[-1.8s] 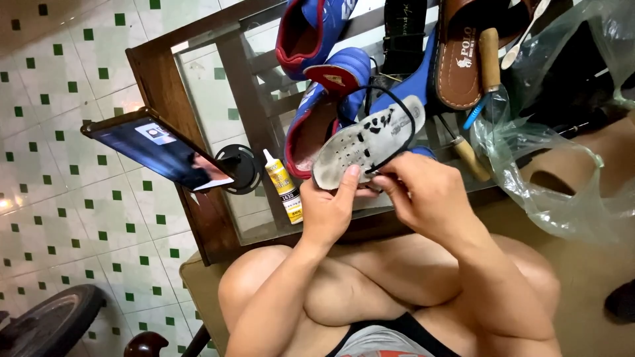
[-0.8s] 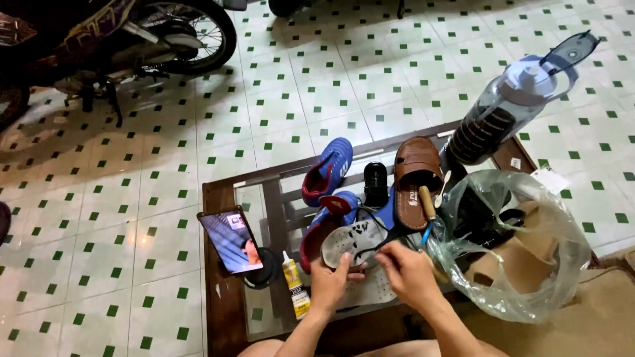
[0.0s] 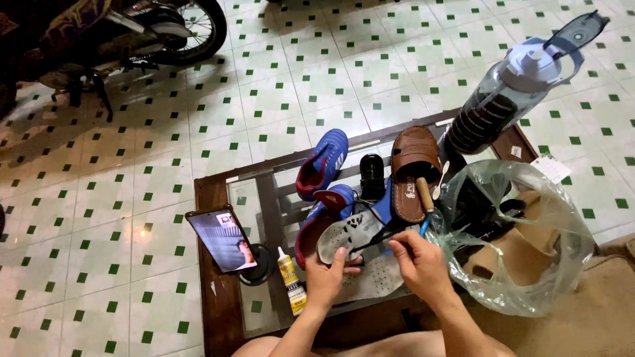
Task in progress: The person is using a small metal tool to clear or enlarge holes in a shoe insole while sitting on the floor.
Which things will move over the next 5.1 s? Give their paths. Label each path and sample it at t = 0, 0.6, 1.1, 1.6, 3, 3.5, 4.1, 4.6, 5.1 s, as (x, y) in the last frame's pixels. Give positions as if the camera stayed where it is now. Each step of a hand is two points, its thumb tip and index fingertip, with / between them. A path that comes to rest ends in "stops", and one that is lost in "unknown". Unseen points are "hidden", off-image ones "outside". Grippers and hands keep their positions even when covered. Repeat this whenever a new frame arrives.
grey perforated insole: (350, 234) (345, 161) (348, 158) (348, 159) (346, 158) (350, 159) stops
black shoelace: (375, 241) (385, 158) (391, 163) (394, 173) (394, 176) (390, 169) (403, 159) (393, 154) (393, 158)
small metal tool: hidden (379, 199) (370, 188) (371, 187) (371, 184) (366, 187) (374, 184) (366, 187) (380, 184)
left hand: (342, 250)/(345, 244) (339, 178)/(334, 164) (344, 178)/(342, 167) (349, 180)/(349, 173) (346, 181)/(347, 178) (348, 181)/(348, 177) (345, 178)/(348, 177) (351, 178)/(356, 186) (346, 177)/(350, 179)
right hand: (392, 245)/(391, 244) (395, 207)/(390, 203) (375, 193)/(377, 183) (376, 189)/(381, 189) (378, 188)/(379, 184) (375, 187)/(377, 187) (379, 186)/(384, 185) (374, 187)/(377, 187) (385, 184)/(387, 185)

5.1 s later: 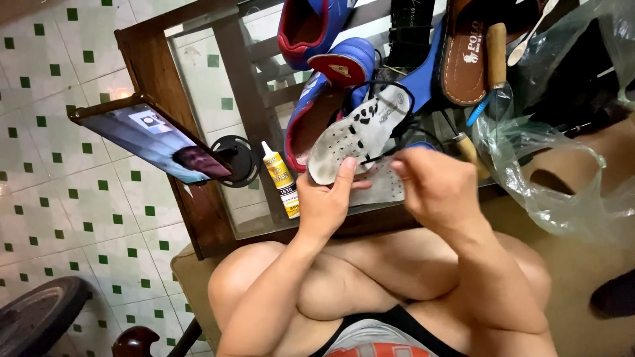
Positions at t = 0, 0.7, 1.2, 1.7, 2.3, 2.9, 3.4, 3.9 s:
grey perforated insole: (359, 134) (357, 134) (356, 134) (359, 135) (361, 136) (360, 140) (360, 171) (383, 141)
black shoelace: (405, 134) (404, 131) (403, 129) (407, 127) (394, 121) (408, 121) (403, 125) (411, 104)
small metal tool: (389, 163) (377, 165) (385, 163) (380, 166) (373, 168) (386, 164) (406, 147) (426, 130)
left hand: (352, 155)/(356, 157) (345, 157)/(347, 149) (346, 156)/(349, 150) (349, 156)/(351, 152) (358, 161)/(358, 159) (367, 163)/(359, 153) (365, 179)/(363, 169) (394, 188)/(382, 155)
right hand: (394, 163)/(397, 164) (386, 168)/(384, 159) (389, 165)/(388, 160) (387, 163)/(387, 162) (383, 165)/(382, 163) (395, 163)/(395, 166) (397, 166)/(397, 159) (407, 138)/(399, 147)

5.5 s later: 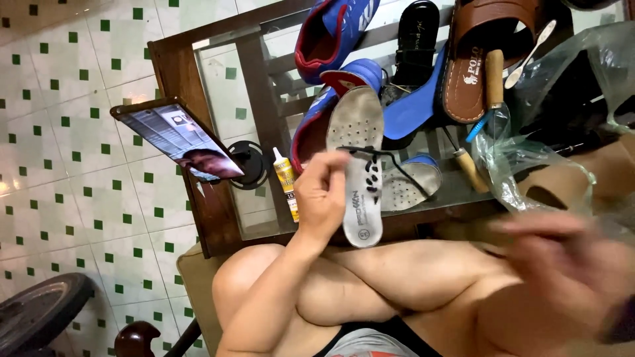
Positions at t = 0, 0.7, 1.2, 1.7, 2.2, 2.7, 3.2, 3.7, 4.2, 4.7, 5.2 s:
grey perforated insole: (359, 167) (386, 166) (354, 167) (351, 163) (351, 157) (369, 163) (363, 159) (369, 160) (377, 169) (374, 180) (377, 205)
black shoelace: (397, 166) (413, 184) (406, 173) (408, 180) (400, 178) (380, 199) (373, 174) (377, 173) (382, 177) (404, 190) (403, 177)
small metal tool: hidden hidden hidden hidden (444, 217) (424, 203) (404, 189) (405, 189) hidden hidden hidden
left hand: (339, 174)/(344, 157) (372, 182)/(373, 192) (348, 166)/(352, 178) (340, 167)/(338, 152) (340, 175)/(339, 169) (360, 187)/(358, 190) (356, 181)/(344, 151) (365, 188)/(367, 178) (364, 187)/(368, 169) (364, 186)/(361, 171) (368, 181)/(374, 188)
right hand: (484, 233)/(474, 218) (485, 163)/(461, 176) unknown

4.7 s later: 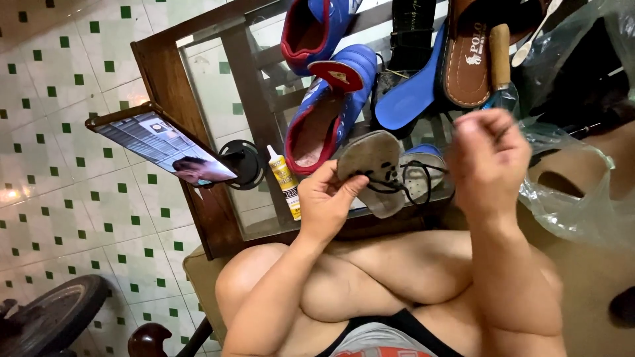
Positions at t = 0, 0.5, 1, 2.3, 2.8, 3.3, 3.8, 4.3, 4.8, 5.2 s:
grey perforated insole: (374, 174) (376, 202) (377, 220) (376, 228) (376, 229) (380, 227) (381, 228) (377, 220) (370, 198) (378, 196)
black shoelace: (407, 183) (403, 171) (388, 177) (370, 195) (374, 192) (377, 190) (380, 187) (381, 182) (383, 175) (377, 173)
small metal tool: hidden hidden (387, 195) (372, 198) (374, 202) (375, 201) (377, 199) (381, 191) (402, 186) (387, 172)
left hand: (364, 181)/(360, 164) (366, 177)/(373, 184) (348, 192)/(370, 212) (354, 191)/(369, 215) (359, 191)/(373, 217) (361, 191)/(375, 217) (361, 192)/(374, 216) (356, 186)/(376, 209) (347, 181)/(367, 197) (352, 193)/(379, 184)
right hand: (467, 127)/(463, 127) (420, 113)/(429, 100) (409, 192)/(391, 189) (382, 194)/(376, 203) (383, 198)/(379, 206) (382, 194)/(386, 206) (384, 194)/(383, 204) (398, 186)/(384, 192) (401, 192)/(384, 182) (403, 174)/(377, 159)

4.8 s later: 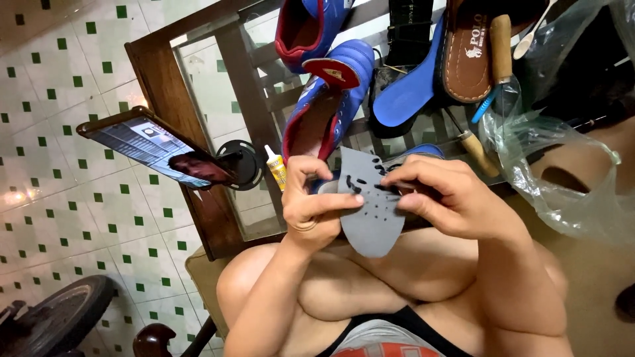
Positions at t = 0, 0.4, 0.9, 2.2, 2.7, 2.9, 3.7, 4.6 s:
grey perforated insole: (369, 202) (377, 200) (369, 189) (370, 181) stops
black shoelace: (382, 178) (376, 175) (369, 167) (373, 162) (374, 149) (372, 148) (363, 152) (375, 143)
small metal tool: (402, 189) (386, 175) (378, 179) (374, 175) (376, 171) (380, 169) (370, 168) (372, 168)
left hand: (344, 186)/(365, 202) (351, 196)/(378, 186) (359, 184)/(354, 163) (357, 177)/(353, 158) (357, 175)/(353, 156) stops
right hand: (401, 196)/(383, 186) (403, 177)/(375, 162) (391, 180)/(388, 173) (384, 170)/(377, 169) (390, 168)/(376, 159) (397, 168)/(382, 158) (385, 169)/(378, 163) (384, 170)/(378, 172)

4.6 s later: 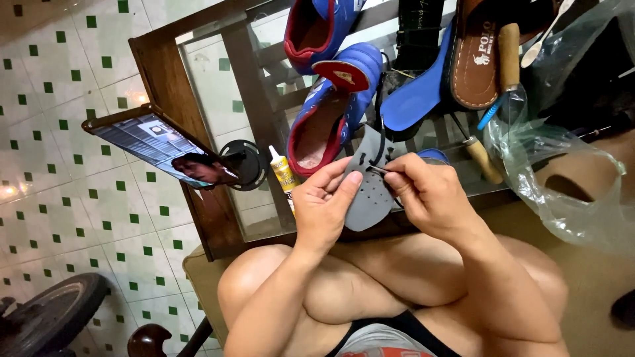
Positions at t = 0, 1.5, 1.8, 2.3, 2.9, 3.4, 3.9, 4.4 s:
black shoelace: (381, 146) (394, 152) (394, 154) (389, 151) (390, 148) (388, 146) (393, 145) (386, 142)
right hand: (390, 173)/(384, 174) (387, 173)/(390, 172) (387, 172)/(389, 173) (391, 170)/(390, 175) (391, 171)/(395, 173) (395, 169)/(398, 171) (395, 172)/(396, 171) (398, 168)/(393, 165)

